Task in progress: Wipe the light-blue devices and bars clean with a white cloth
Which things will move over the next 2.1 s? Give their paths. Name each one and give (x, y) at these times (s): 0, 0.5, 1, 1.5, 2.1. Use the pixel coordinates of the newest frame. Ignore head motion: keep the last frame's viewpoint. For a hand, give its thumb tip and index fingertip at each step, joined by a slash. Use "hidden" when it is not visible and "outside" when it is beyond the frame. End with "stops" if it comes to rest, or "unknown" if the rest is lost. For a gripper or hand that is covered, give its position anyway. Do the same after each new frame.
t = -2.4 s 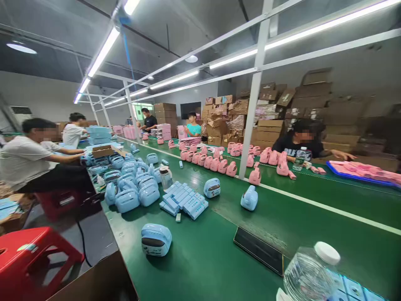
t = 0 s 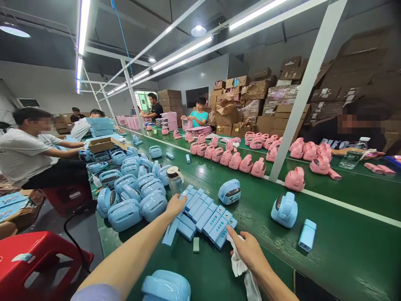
clear jar with white and brown lid: (175, 181) (175, 181) (176, 183) (181, 187) (184, 186)
row of light-blue bars: (207, 215) (217, 223) stops
white cloth: (244, 269) (247, 267) (249, 261) (249, 272) (251, 276)
left hand: (187, 195)/(184, 197) (195, 203)/(192, 205) (180, 177)/(173, 173) (183, 183)/(177, 180) (187, 184)/(181, 182)
right hand: (228, 225)/(239, 232) (235, 234)/(247, 240) (239, 236)/(248, 245) (238, 238)/(247, 243) (238, 239)/(247, 245)

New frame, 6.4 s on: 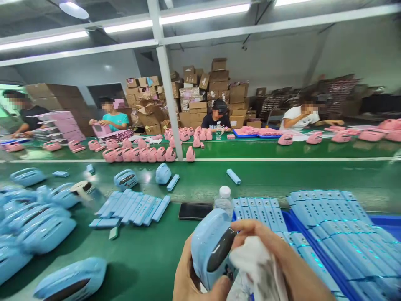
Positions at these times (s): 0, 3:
light-blue speaker with handle: (214, 248) (190, 229)
white cloth: (258, 268) (218, 246)
left hand: (225, 279)/(202, 224) (194, 243)/(179, 219)
right hand: (256, 226)/(235, 231) (217, 234)/(219, 222)

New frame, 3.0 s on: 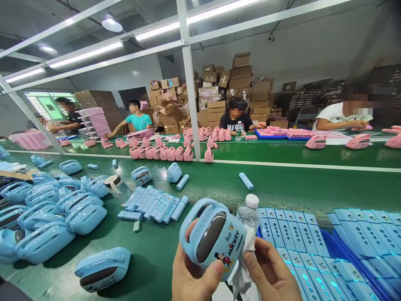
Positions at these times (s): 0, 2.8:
light-blue speaker with handle: (213, 238) (282, 162)
white cloth: (244, 263) (334, 168)
left hand: (220, 258)/(200, 224) (191, 215)/(190, 211)
right hand: (245, 250)/(244, 234) (285, 141)/(286, 144)

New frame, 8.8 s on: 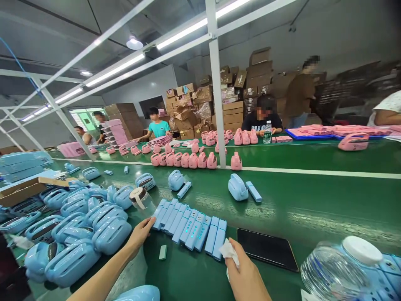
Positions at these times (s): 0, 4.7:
white cloth: (229, 253) outside
left hand: (155, 216)/(156, 218) outside
right hand: (231, 253)/(227, 242) outside

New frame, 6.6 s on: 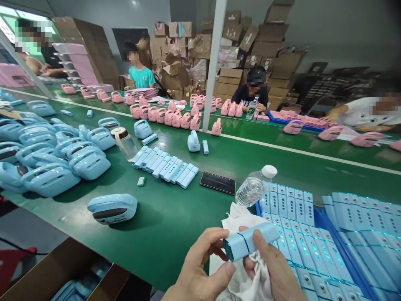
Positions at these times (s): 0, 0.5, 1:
light-blue bar with metallic ring: (251, 241) (258, 242) (243, 246)
white cloth: (252, 268) (248, 265) (241, 234)
left hand: (230, 267)/(228, 234) (225, 244)/(230, 240) (177, 217)/(186, 218)
right hand: (250, 231)/(243, 231) (259, 239)/(255, 230) (223, 251)/(227, 240)

